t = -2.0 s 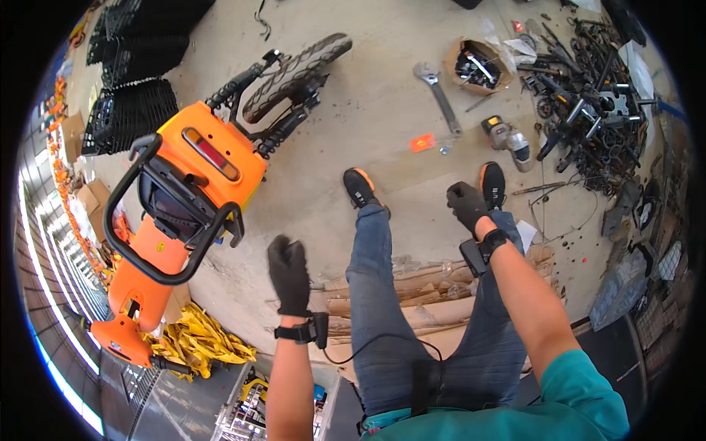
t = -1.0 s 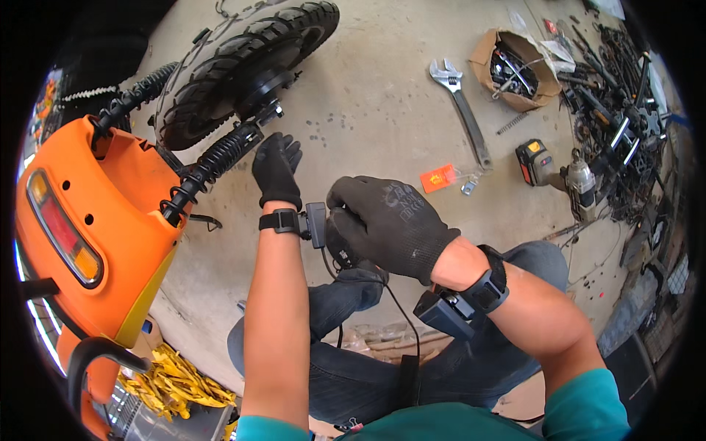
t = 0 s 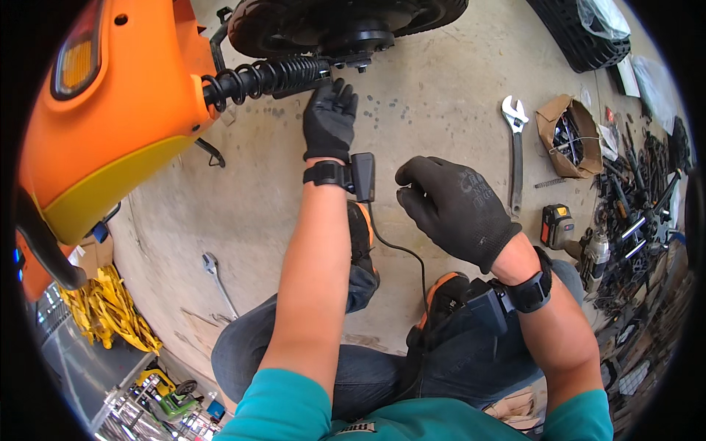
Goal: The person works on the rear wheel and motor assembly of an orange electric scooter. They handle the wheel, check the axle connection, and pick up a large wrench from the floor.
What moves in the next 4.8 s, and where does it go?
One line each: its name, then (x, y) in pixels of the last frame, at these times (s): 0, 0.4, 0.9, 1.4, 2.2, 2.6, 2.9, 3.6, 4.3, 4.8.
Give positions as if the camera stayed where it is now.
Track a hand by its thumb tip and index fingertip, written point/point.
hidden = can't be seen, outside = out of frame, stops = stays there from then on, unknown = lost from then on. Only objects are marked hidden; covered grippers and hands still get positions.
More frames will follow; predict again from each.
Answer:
small black screwdriver bit tool: hidden hidden hidden hidden hidden hidden hidden (377, 102) (334, 79) (338, 77)
left hand: (322, 89)/(329, 81) (285, 86)/(300, 75) (280, 85)/(290, 76) (280, 89)/(282, 100) (276, 89)/(281, 101) (277, 91)/(282, 102) (282, 92)/(285, 104) (297, 84)/(294, 98) (290, 89)/(289, 104) (290, 85)/(289, 101)
right hand: (410, 196)/(412, 182) (399, 210)/(398, 197) (444, 173)/(446, 170) (512, 174)/(520, 174) (551, 165)/(546, 172) (561, 124)/(563, 124) (556, 129)/(559, 116) (378, 111)/(375, 108) (334, 91)/(336, 90) (337, 88)/(340, 87)

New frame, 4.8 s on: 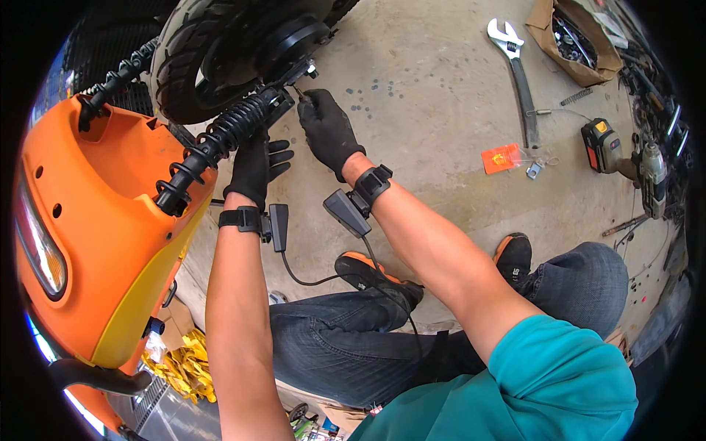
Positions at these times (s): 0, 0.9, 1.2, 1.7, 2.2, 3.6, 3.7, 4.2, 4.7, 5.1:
small black screwdriver bit tool: (298, 92) (298, 88) (300, 89) (297, 88) (296, 88) (300, 91) (301, 92) (302, 90) (374, 94) (423, 84)
right hand: (302, 103)/(307, 99) (305, 99)/(311, 95) (306, 99)/(313, 96) (305, 97)/(313, 98) (304, 97)/(311, 100) (301, 101)/(312, 93) (301, 101)/(311, 94) (305, 101)/(314, 92) (377, 104)/(382, 95) (478, 72)/(484, 70)

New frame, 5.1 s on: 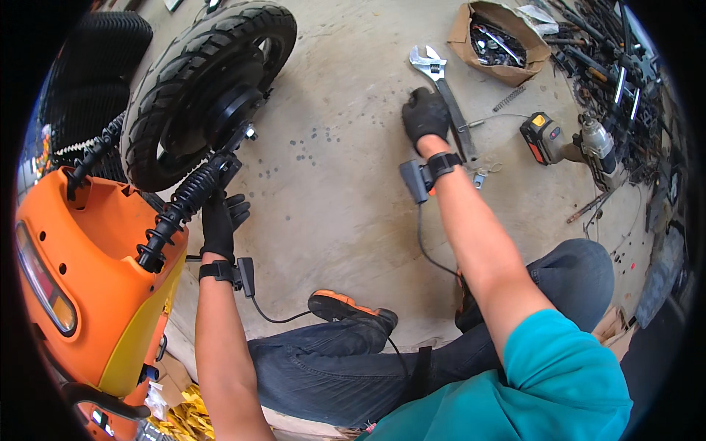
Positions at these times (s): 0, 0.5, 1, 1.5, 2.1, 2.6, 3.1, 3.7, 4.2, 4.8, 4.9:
small black screwdriver bit tool: (358, 124) (423, 102) (483, 88) stops
right hand: (409, 100)/(415, 96) (457, 86)/(460, 78) (410, 279)/(409, 262) (393, 267)/(392, 252) (386, 272)/(384, 257) stops

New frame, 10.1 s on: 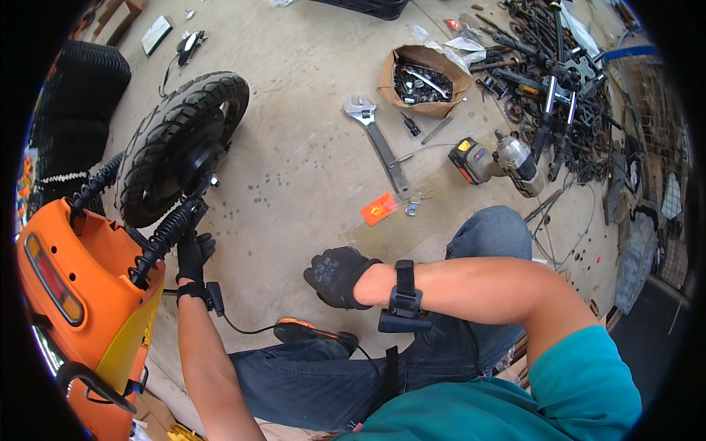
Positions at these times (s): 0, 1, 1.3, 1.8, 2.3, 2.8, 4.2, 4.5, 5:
left hand: (188, 226)/(197, 226) (187, 227)/(198, 227) (187, 227)/(198, 228) (196, 224)/(206, 226) (200, 218)/(209, 220) (199, 216)/(209, 217) (188, 228)/(197, 230) stops

